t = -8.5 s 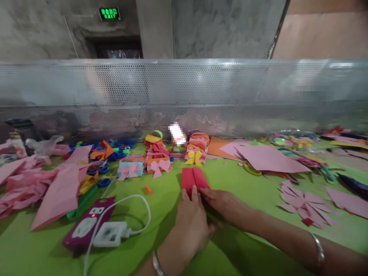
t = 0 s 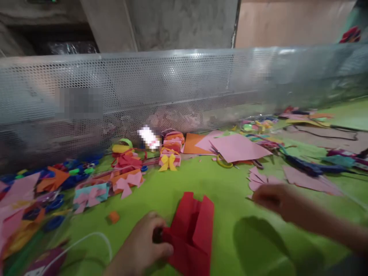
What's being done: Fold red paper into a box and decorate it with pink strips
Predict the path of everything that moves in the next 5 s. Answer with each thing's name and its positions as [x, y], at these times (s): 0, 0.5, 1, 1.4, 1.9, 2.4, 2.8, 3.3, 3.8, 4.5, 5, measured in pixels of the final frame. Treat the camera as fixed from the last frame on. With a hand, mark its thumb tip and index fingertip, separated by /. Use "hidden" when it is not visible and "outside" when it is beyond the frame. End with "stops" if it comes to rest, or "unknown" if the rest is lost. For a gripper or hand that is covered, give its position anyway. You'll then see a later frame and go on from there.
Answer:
red folded paper: [191, 234] [177, 198] [166, 193] [166, 203] [171, 205] [170, 224] [168, 215] [170, 209] [171, 229] [185, 254] [189, 226]
left hand: [167, 249]/[167, 242] [167, 214]/[169, 211] [160, 208]/[160, 198] [165, 209]/[169, 207] [167, 213]/[167, 210] [144, 198]/[151, 207] [149, 202]/[153, 209] [167, 206]/[161, 226] [149, 205]/[147, 191] [188, 218]/[185, 223] [137, 185]/[140, 191]
right hand: [258, 197]/[259, 205] [193, 217]/[186, 204] [174, 202]/[181, 166] [172, 216]/[173, 214] [173, 216]/[174, 213] [182, 230]/[178, 223] [177, 222]/[174, 212] [176, 221]/[177, 207] [183, 232]/[181, 223] [184, 230]/[191, 231] [190, 207]/[199, 209]

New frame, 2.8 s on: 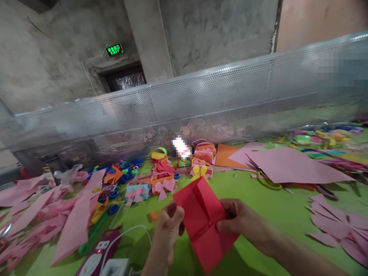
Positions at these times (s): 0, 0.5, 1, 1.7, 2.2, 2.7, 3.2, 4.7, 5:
red folded paper: [205, 222] [206, 217] [208, 238] [223, 270] [227, 240] [223, 246] [220, 240] [227, 251] [227, 252]
left hand: [188, 205]/[190, 213] [203, 213]/[196, 232] [188, 208]/[183, 194] [226, 232]/[221, 237] [176, 187]/[178, 193] [204, 221]/[200, 233] [203, 212]/[198, 225] [204, 211]/[203, 219] [209, 215]/[209, 219]
right hand: [215, 232]/[210, 221] [213, 231]/[213, 217] [220, 246]/[216, 235] [221, 243]/[229, 248] [229, 221]/[238, 225] [214, 211]/[210, 208] [216, 215]/[206, 218] [213, 214]/[219, 223] [214, 215]/[216, 224]

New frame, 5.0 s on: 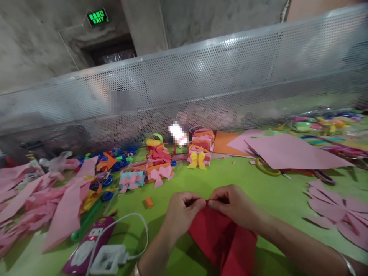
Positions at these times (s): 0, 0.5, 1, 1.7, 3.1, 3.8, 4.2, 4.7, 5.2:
red folded paper: [223, 238] [216, 242] [204, 216] [215, 235] [213, 236] [220, 243] [223, 243] [220, 229] [210, 225]
left hand: [206, 202]/[206, 206] [205, 211]/[207, 221] [200, 195]/[197, 194] [208, 205]/[211, 204] [209, 201]/[206, 211] [214, 208]/[209, 220] [214, 225]/[203, 232] [204, 202]/[195, 217] [201, 195]/[199, 198]
right hand: [211, 202]/[213, 210] [220, 218]/[226, 224] [210, 197]/[214, 200] [214, 203]/[205, 194] [209, 188]/[207, 193] [209, 195]/[216, 204] [209, 214]/[219, 218] [210, 193]/[228, 203] [209, 203]/[208, 195]

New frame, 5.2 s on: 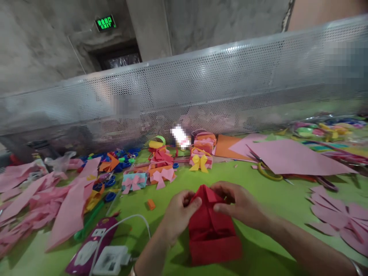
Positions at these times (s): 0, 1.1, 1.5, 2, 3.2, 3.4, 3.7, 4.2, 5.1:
red folded paper: [212, 228] [214, 226] [218, 232] [221, 243] [226, 253] [224, 251] [224, 248] [217, 230] [220, 240]
left hand: [204, 197]/[201, 200] [200, 211]/[198, 191] [199, 209]/[202, 192] [201, 212]/[209, 206] [211, 220]/[211, 224] [210, 221]/[213, 222] [208, 223]/[213, 219] [208, 216]/[209, 215] [206, 217]/[210, 209]
right hand: [212, 205]/[211, 197] [225, 204]/[223, 206] [224, 208]/[224, 211] [215, 212]/[214, 215] [213, 209]/[214, 215] [213, 210]/[216, 217] [213, 208]/[216, 218] [217, 197]/[219, 208] [218, 204]/[208, 201]

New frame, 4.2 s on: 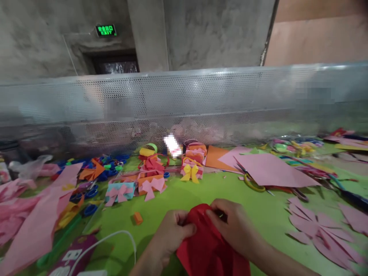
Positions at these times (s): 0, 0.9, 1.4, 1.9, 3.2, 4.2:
red folded paper: [210, 245] [213, 256] [213, 263] [214, 259] [206, 247] [206, 247]
left hand: [201, 230]/[201, 229] [199, 232]/[203, 222] [197, 229]/[199, 216] [192, 238]/[203, 221] [193, 213]/[199, 213] [189, 221]/[199, 218]
right hand: [210, 210]/[212, 222] [211, 217]/[201, 214] [217, 225]/[202, 228] [209, 209]/[203, 216] [215, 231]/[211, 227] [214, 233]/[209, 232]

